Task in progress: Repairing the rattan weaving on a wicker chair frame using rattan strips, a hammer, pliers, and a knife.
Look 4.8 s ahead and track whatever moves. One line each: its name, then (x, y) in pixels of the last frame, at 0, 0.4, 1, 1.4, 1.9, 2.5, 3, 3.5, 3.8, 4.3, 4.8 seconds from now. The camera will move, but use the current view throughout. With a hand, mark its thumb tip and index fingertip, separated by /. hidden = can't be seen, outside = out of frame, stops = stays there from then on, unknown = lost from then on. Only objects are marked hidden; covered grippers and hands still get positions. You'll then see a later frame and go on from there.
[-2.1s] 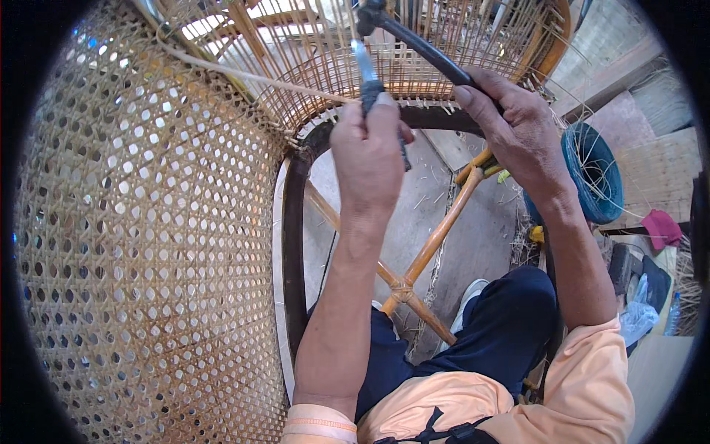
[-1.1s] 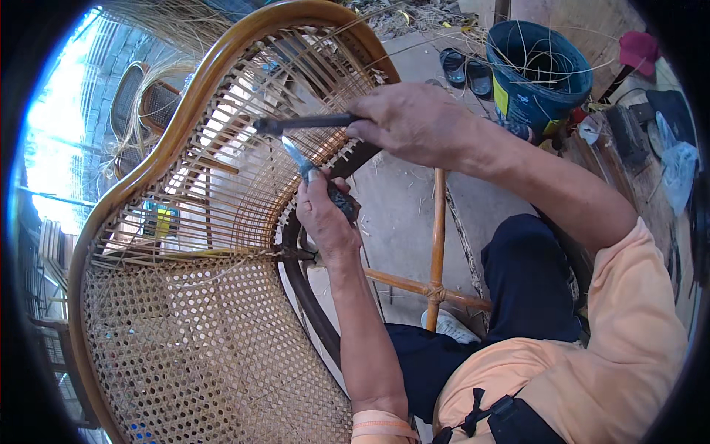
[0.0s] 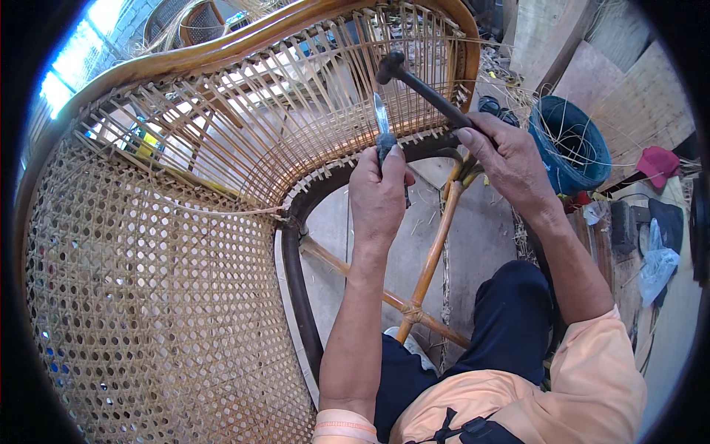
hammer with dark patterned grip: (455, 115) (447, 189) (442, 198) (437, 202) (430, 204) (442, 200) (429, 203) (427, 204) (437, 201) (436, 214) (434, 212)
knife with wrapped handle: (387, 145) (378, 153) (374, 156) (374, 157) (374, 149) (374, 148) (375, 150) (368, 153) (375, 174) (381, 175) (380, 171)
left hand: (397, 149)/(402, 164) (389, 161)/(378, 169) (384, 165)/(373, 179) (383, 166)/(372, 183) (385, 159)/(370, 170) (384, 156)/(371, 173) (382, 159)/(370, 171) (377, 162)/(363, 175) (384, 180)/(370, 191) stops
right hand: (465, 132)/(462, 128) (439, 178)/(432, 183) (429, 186)/(423, 191) (423, 189)/(417, 192) (425, 183)/(422, 203) (432, 181)/(420, 185) (418, 187)/(416, 205) (415, 192)/(413, 211) (427, 187)/(422, 203) (428, 193)/(427, 216) (428, 191)/(423, 209)

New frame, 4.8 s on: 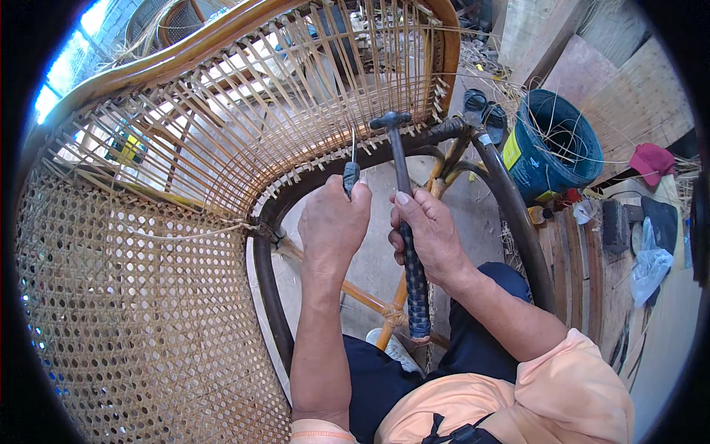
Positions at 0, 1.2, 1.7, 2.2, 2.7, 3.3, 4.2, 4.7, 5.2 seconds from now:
hammer with dark patterned grip: (407, 220) (414, 234) (406, 270) (382, 280) stops
knife with wrapped handle: (352, 174) (345, 185) (337, 167) (319, 165) (297, 161) (271, 156) (396, 116) (378, 128) (533, 136)
left hand: (357, 183)/(345, 196) (353, 190)/(341, 206) (351, 174)/(341, 177) (322, 164)/(328, 159) (278, 172)/(279, 157) (281, 177)/(275, 162) (284, 177)/(281, 166) stops
right hand: (402, 196)/(398, 214) (405, 214)/(402, 230) (391, 267)/(388, 256) (358, 180)/(352, 207) (253, 147)/(277, 143) (256, 161)/(291, 163) (410, 119)/(420, 123) (386, 138)/(400, 139) (530, 165)/(531, 159)

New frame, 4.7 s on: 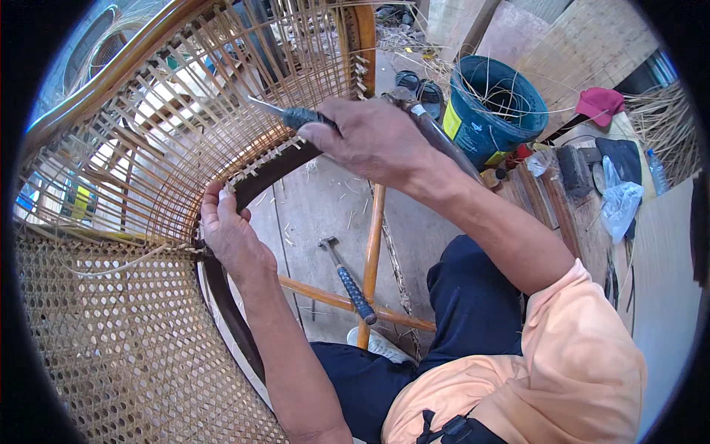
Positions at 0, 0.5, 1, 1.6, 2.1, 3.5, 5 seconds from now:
knife with wrapped handle: (300, 118) (467, 88) (595, 228) (604, 235) stops
metal snips with black loop handles: hidden (611, 281) (611, 281) (603, 319) (595, 190) (454, 150) (526, 126)
thin rattan strip: hidden hidden hidden hidden hidden (425, 37) (435, 177)
left hand: (223, 190)/(218, 181) (223, 191)/(218, 179) (296, 184)/(294, 170) (395, 57)/(394, 45) (377, 45)/(377, 45) (422, 50)/(411, 56) (351, 223)/(348, 216)
right hand: (309, 125)/(325, 124) (469, 121)/(469, 116) (593, 244)/(599, 237) (605, 298)/(610, 298) (585, 179)/(575, 183) (415, 119)/(416, 157) (475, 133)/(472, 134)

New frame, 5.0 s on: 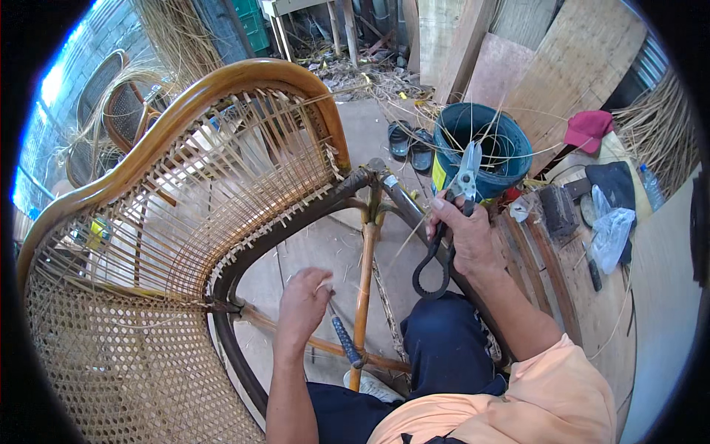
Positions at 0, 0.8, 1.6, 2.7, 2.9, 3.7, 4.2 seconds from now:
metal snips with black loop handles: (453, 216) (467, 184) (529, 207) hidden hidden (599, 308) (599, 308)
thin rattan strip: (402, 246) (385, 214) (394, 247) (376, 256) (388, 256) (430, 254) (411, 207)
left hand: (335, 285)/(334, 278) (308, 271)/(304, 274) (295, 286)/(297, 292) (339, 279)/(336, 272) (313, 276)/(311, 270) (335, 270)/(326, 267) (315, 161)/(316, 145)
right hand: (437, 202)/(436, 203) (467, 145)/(466, 151) (523, 173)/(518, 180) (416, 266)/(406, 252) (392, 240)/(387, 229) (368, 261)/(361, 257) (342, 151)/(337, 137)

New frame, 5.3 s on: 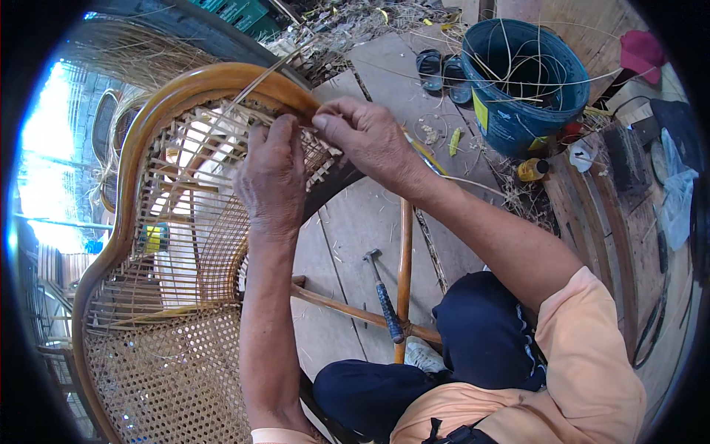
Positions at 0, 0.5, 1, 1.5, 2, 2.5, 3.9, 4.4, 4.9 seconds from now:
thin rattan strip: (444, 176) (431, 184) (291, 139) (308, 239) (299, 246) (303, 248) (316, 251) (323, 250) (317, 242)
thin glue applicator stick: hidden hidden hidden hidden (581, 170) (586, 157) (327, 115) (328, 112) (340, 108)
left hand: (296, 130)/(292, 123) (279, 164)/(288, 154) (272, 159)/(264, 163) (291, 139)/(291, 123) (287, 136)/(284, 129) (286, 137)/(281, 128) (297, 133)/(291, 130) (295, 130)/(288, 131) (292, 135)/(286, 136)
right hand: (325, 115)/(320, 118) (302, 203)/(299, 200) (314, 127)/(305, 117) (317, 129)/(314, 120) (573, 155)/(571, 143) (594, 158)/(593, 156) (359, 112)/(353, 104) (365, 112)/(355, 103) (380, 117)/(371, 104)

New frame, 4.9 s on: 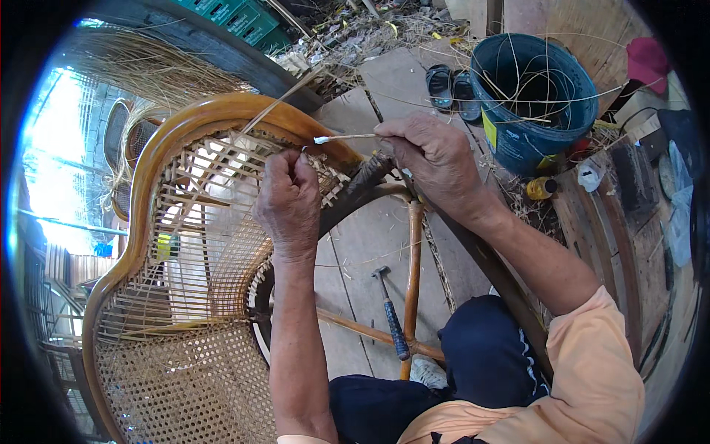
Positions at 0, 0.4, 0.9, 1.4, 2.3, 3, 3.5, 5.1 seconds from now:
thin rattan strip: (327, 265) (323, 279) (323, 268) (330, 268) (339, 259) (305, 162) (308, 148) hidden
thin glue applicator stick: (351, 137) (373, 134) (477, 125) (499, 155) (599, 177) hidden hidden hidden
left hand: (303, 159)/(298, 161) (296, 162)/(290, 160) (290, 157)/(282, 161) (293, 157)/(288, 162) (288, 149)/(279, 152) (307, 166)/(295, 161) (305, 155)/(296, 153) (273, 292)/(286, 245)
right hand: (390, 146)/(381, 133) (414, 152)/(407, 134) (508, 156)/(504, 137) (522, 182)/(518, 162) (611, 187)/(609, 174) (352, 162)/(322, 147) (345, 159)/(316, 138) (324, 302)/(320, 291)

